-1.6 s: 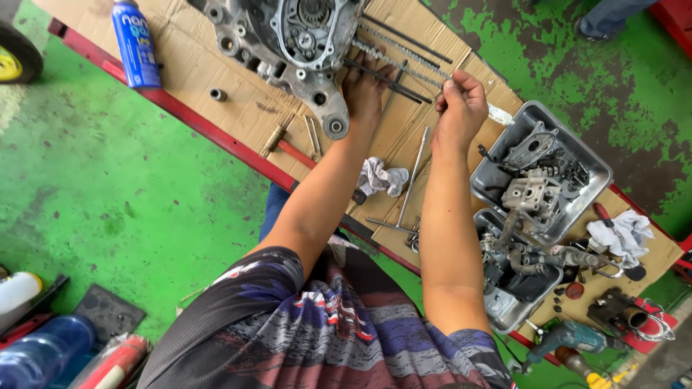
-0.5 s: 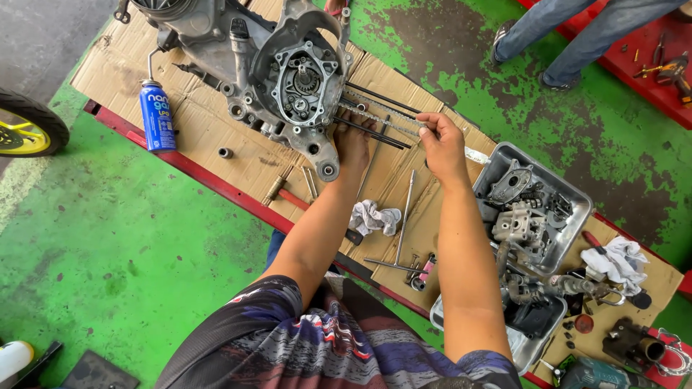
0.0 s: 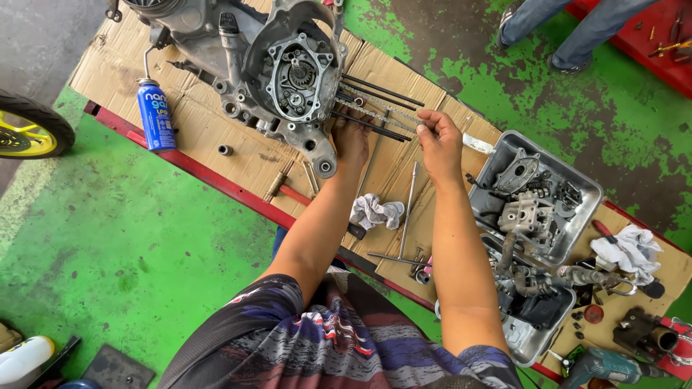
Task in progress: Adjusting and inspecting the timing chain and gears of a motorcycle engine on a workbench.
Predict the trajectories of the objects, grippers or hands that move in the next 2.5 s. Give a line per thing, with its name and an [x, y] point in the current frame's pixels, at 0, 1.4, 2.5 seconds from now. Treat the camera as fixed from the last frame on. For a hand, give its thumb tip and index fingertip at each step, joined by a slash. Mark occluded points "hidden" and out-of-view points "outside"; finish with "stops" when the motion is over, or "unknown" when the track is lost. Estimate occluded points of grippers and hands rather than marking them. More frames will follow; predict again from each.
metal timing chain: [381, 110] [380, 118] [359, 113]
left hand: [355, 104]/[355, 99] [354, 111]/[356, 109] [367, 207]/[367, 199]
right hand: [421, 126]/[419, 115] [418, 131]/[420, 121] [397, 122]/[395, 117]

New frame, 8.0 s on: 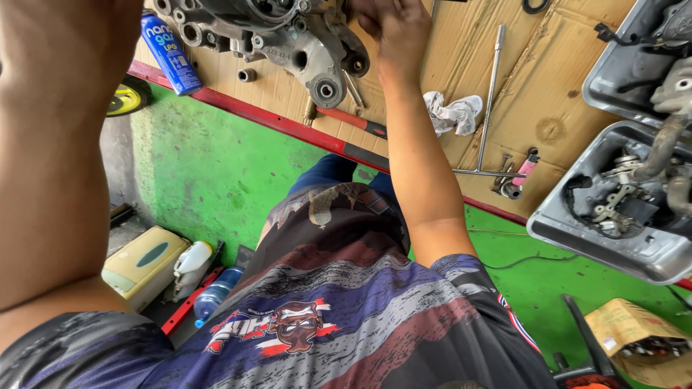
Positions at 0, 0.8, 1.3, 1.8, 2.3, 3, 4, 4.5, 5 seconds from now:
small white rag: [452, 113] [452, 113] [454, 114] [476, 144] [465, 165] [427, 184] [176, 128] [203, 159] [198, 170]

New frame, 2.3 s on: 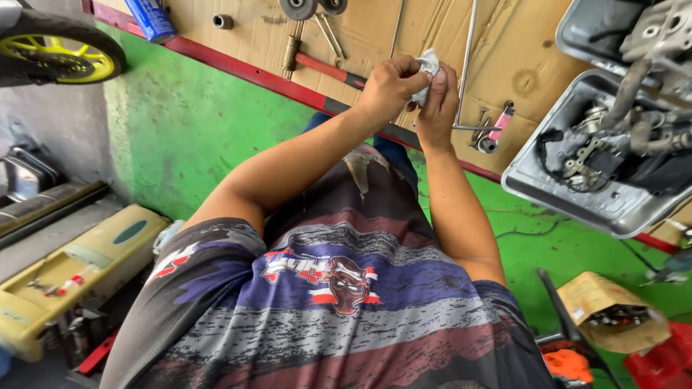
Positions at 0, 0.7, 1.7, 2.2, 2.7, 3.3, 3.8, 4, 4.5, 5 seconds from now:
small white rag: [426, 76] [388, 97] [138, 65] [173, 111] [168, 124] [183, 54] [204, 39] [190, 24] [157, 33] [215, 20]
left hand: [429, 80]/[422, 83] [430, 42]/[454, 43] [176, 67]/[186, 77] [191, 108]/[197, 117] [187, 114]/[192, 127] [210, 58]/[217, 59] [233, 57]/[260, 55] [238, 48]/[268, 45] outside/[240, 9] outside/[245, 10]
right hand: [443, 75]/[429, 68] [429, 73]/[429, 65] unknown

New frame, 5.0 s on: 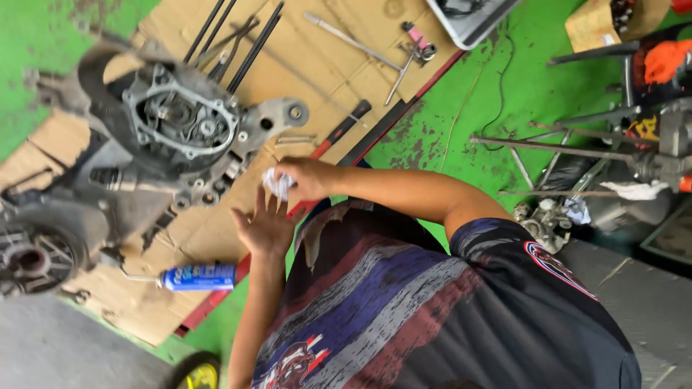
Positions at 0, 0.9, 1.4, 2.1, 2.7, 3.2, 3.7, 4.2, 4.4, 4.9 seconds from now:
small white rag: [278, 183] [316, 193] [332, 198] [435, 123] [524, 111] [536, 102] [538, 117] [560, 101] [545, 111] [485, 49]
left hand: [230, 205]/[261, 183] [296, 202]/[291, 170] [344, 195]/[344, 158] [475, 127]/[441, 91] [587, 121]/[566, 79] [518, 78]/[497, 73] [581, 96]/[536, 77] [557, 79]/[553, 89] [562, 103]/[525, 98] [516, 70]/[499, 67]
right hand: [286, 194]/[277, 183] [299, 216]/[297, 207] [324, 194]/[316, 191] [427, 141]/[422, 125] [510, 134]/[508, 123] [520, 104]/[534, 82] [536, 136]/[512, 109] [540, 112]/[538, 86] [525, 110]/[523, 102] [480, 73]/[483, 39]

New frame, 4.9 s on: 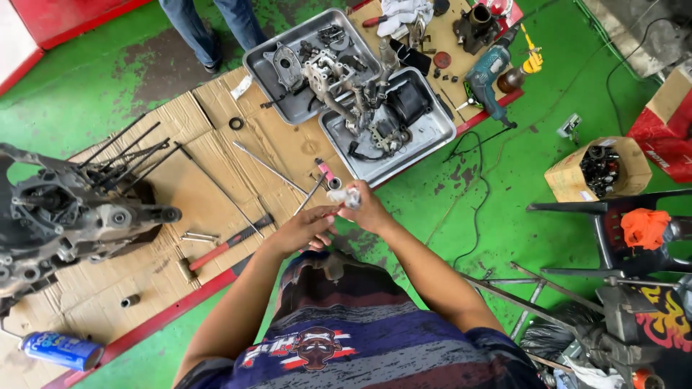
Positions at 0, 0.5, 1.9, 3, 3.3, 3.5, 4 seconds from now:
small white rag: [345, 197] [278, 182] [299, 257] [324, 263] [329, 263] [330, 269] [324, 270]
left hand: [335, 220]/[339, 214] [278, 195]/[281, 189] [295, 257]/[296, 259] [317, 266]/[320, 267] [321, 268]/[327, 260] [319, 270]/[325, 264] [314, 259]/[317, 263]
right hand: [338, 215]/[344, 188] [294, 194]/[278, 188] [387, 143]/[385, 144] [405, 131]/[403, 132] [405, 139]/[405, 141] [415, 150]/[419, 155] [404, 142]/[410, 146]

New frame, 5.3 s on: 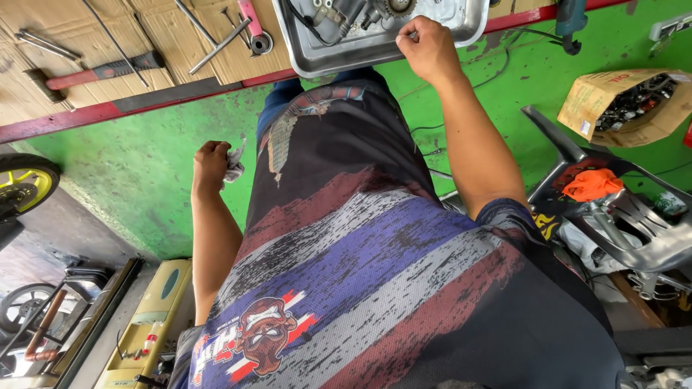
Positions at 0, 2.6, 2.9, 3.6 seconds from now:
small white rag: [234, 163] [245, 190] [209, 144] [193, 196]
left hand: [224, 147]/[229, 147] [230, 170]/[235, 171] [191, 123]/[202, 123] [177, 178]/[184, 177]

